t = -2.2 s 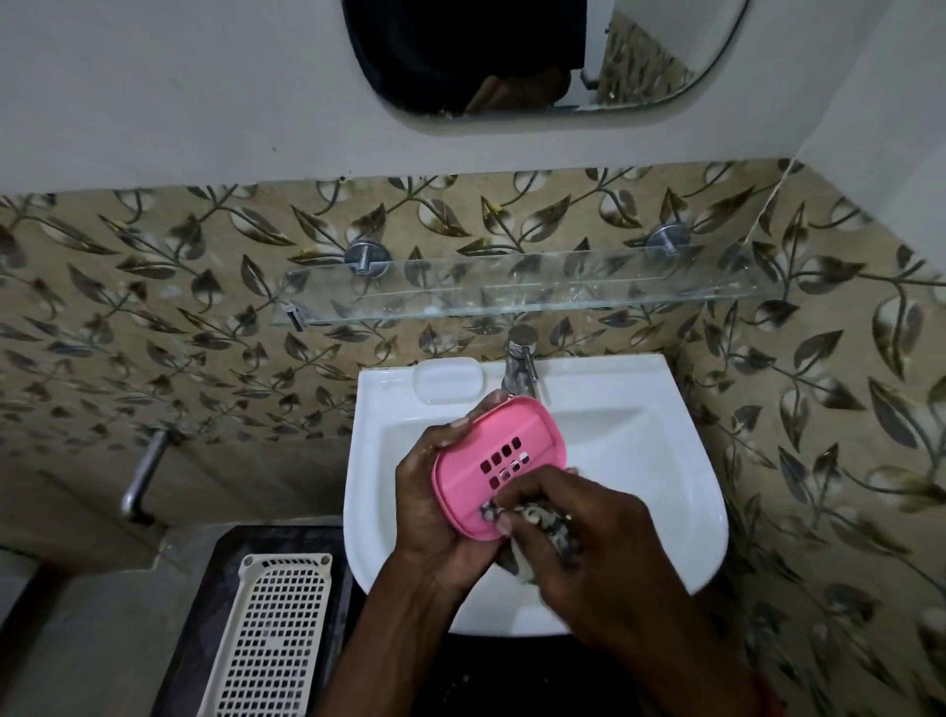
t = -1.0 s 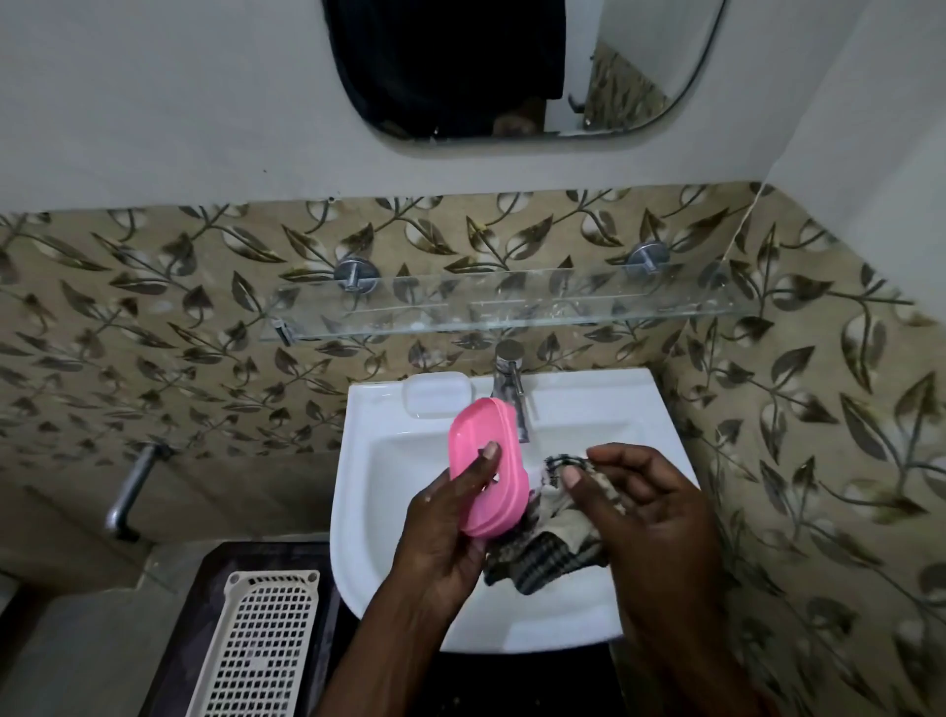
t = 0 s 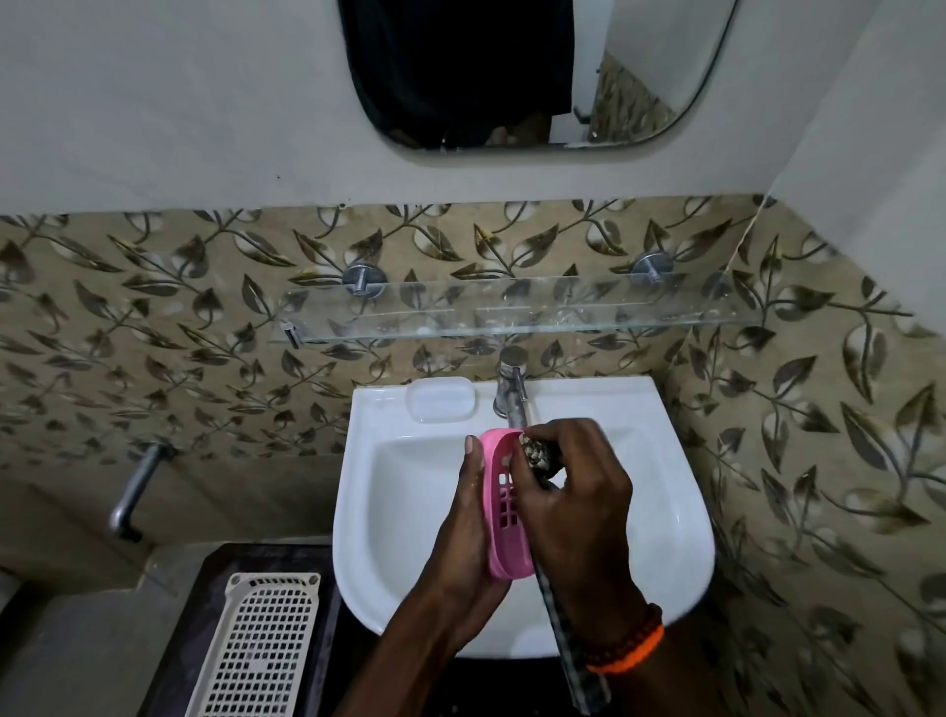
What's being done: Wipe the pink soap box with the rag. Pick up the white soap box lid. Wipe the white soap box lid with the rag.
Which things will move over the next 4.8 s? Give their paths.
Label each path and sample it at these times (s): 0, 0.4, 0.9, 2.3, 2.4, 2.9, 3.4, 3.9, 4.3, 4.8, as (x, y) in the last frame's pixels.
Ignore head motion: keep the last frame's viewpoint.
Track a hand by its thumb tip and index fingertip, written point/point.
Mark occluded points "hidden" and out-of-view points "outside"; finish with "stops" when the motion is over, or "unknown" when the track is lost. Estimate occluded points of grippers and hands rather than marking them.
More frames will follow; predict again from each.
pink soap box: (506, 504) (492, 483) (482, 489) (354, 489) (354, 481) (358, 488) (388, 517) (402, 501) (421, 473) (411, 439)
white soap box lid: (440, 399) (440, 399) (440, 399) (440, 399) (440, 399) (443, 420) (521, 431) (547, 419) (549, 408) (471, 433)
checkered rag: (550, 591) (515, 511) (510, 520) (454, 482) (473, 484) (460, 506) (551, 537) (576, 518) (536, 564) (525, 594)
left hand: (478, 447)/(544, 460) (468, 435)/(539, 463) (444, 441)/(520, 468) (323, 470)/(369, 463) (323, 462)/(370, 455) (323, 458)/(376, 461) (351, 477)/(410, 486) (362, 460)/(427, 472) (448, 463)/(460, 450) (458, 458)/(476, 417)
right hand: (524, 452)/(532, 444) (501, 475)/(514, 469) (495, 513)/(506, 501) (453, 388)/(460, 420) (458, 392)/(466, 411) (468, 434)/(473, 446) (544, 450)/(556, 436) (580, 441)/(586, 428) (562, 451)/(561, 460) (476, 482)/(490, 534)

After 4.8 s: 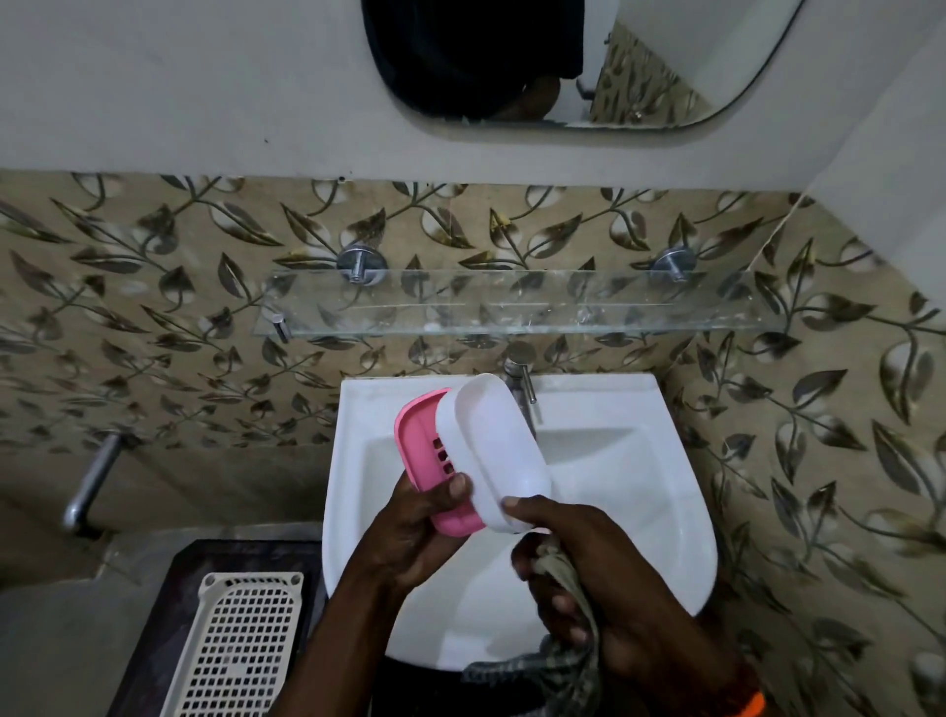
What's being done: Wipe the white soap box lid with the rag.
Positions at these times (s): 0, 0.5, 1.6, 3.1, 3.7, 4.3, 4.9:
pink soap box: (429, 458) (467, 482) (488, 445) (515, 466) (515, 500) (513, 486) (553, 501)
white soap box lid: (494, 451) (518, 498) (542, 454) (567, 440) (588, 464) (594, 447) (619, 535)
checkered rag: (565, 643) (538, 438) (521, 597) (602, 594) (686, 543) (614, 547) (630, 552)
left hand: (486, 485)/(497, 431) (489, 462)/(535, 451) (539, 466)/(551, 463) (587, 488)/(580, 478) (583, 525)/(582, 472) (598, 507)/(573, 460) (602, 570)/(609, 524)
right hand: (504, 511)/(521, 570) (530, 446)/(544, 410) (540, 480)/(554, 499) (600, 489)/(599, 485) (673, 408)/(677, 407) (612, 521)/(618, 524) (618, 454)/(624, 460)

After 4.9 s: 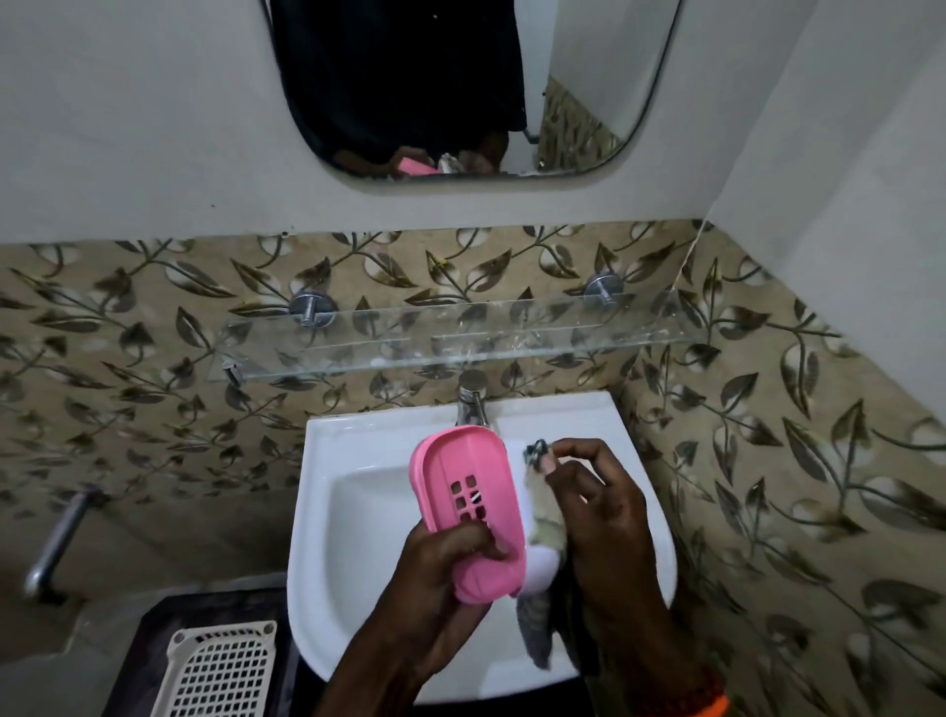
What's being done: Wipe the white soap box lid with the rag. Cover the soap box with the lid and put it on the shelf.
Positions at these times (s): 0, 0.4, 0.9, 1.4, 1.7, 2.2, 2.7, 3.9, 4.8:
pink soap box: (470, 512) (475, 521) (481, 522) (487, 520) (474, 516) (468, 521) (461, 526) (490, 504) (468, 322)
white soap box lid: (538, 540) (543, 562) (535, 535) (539, 526) (563, 533) (504, 525) (497, 525) (504, 459) (468, 291)
checkered rag: (547, 554) (543, 532) (525, 640) (546, 658) (572, 676) (549, 599) (541, 605) (572, 605) (545, 396)
left hand: (511, 571)/(524, 529) (491, 609)/(534, 547) (493, 581)/(525, 527) (506, 502)/(540, 491) (433, 459)/(509, 476) (453, 466)/(522, 477) (456, 475)/(520, 480) (466, 469)/(444, 415) (457, 328)/(443, 273)
right hand: (534, 465)/(538, 470) (524, 450)/(520, 454) (520, 498)/(496, 501) (526, 511)/(516, 537) (560, 558)/(544, 529) (491, 551)/(509, 506) (484, 548)/(504, 507) (567, 469)/(529, 483) (501, 296)/(500, 311)

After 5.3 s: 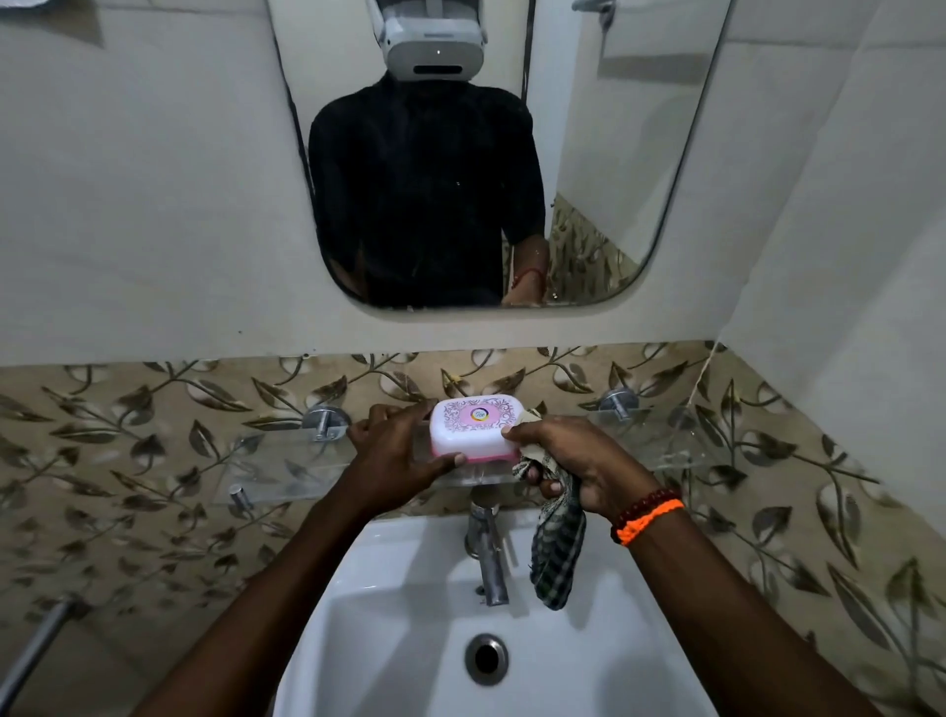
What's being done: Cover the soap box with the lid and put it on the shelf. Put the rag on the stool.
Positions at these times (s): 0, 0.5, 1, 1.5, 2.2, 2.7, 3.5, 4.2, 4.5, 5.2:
checkered rag: (556, 532) (573, 560) (576, 655) (543, 695) (565, 677) (577, 686) (400, 712) outside outside outside
left hand: (467, 455)/(447, 399) (499, 529)/(478, 489) (589, 658)/(572, 621) (529, 633)/(532, 640) (563, 702)/(541, 623) (544, 649)/(545, 648) (353, 711)/(383, 692) outside outside outside
right hand: (508, 435)/(508, 437) (542, 467)/(552, 457) (553, 579)/(541, 529) (568, 661)/(583, 592) (572, 696)/(570, 663) outside/(575, 616) (407, 701)/(377, 681) outside outside outside

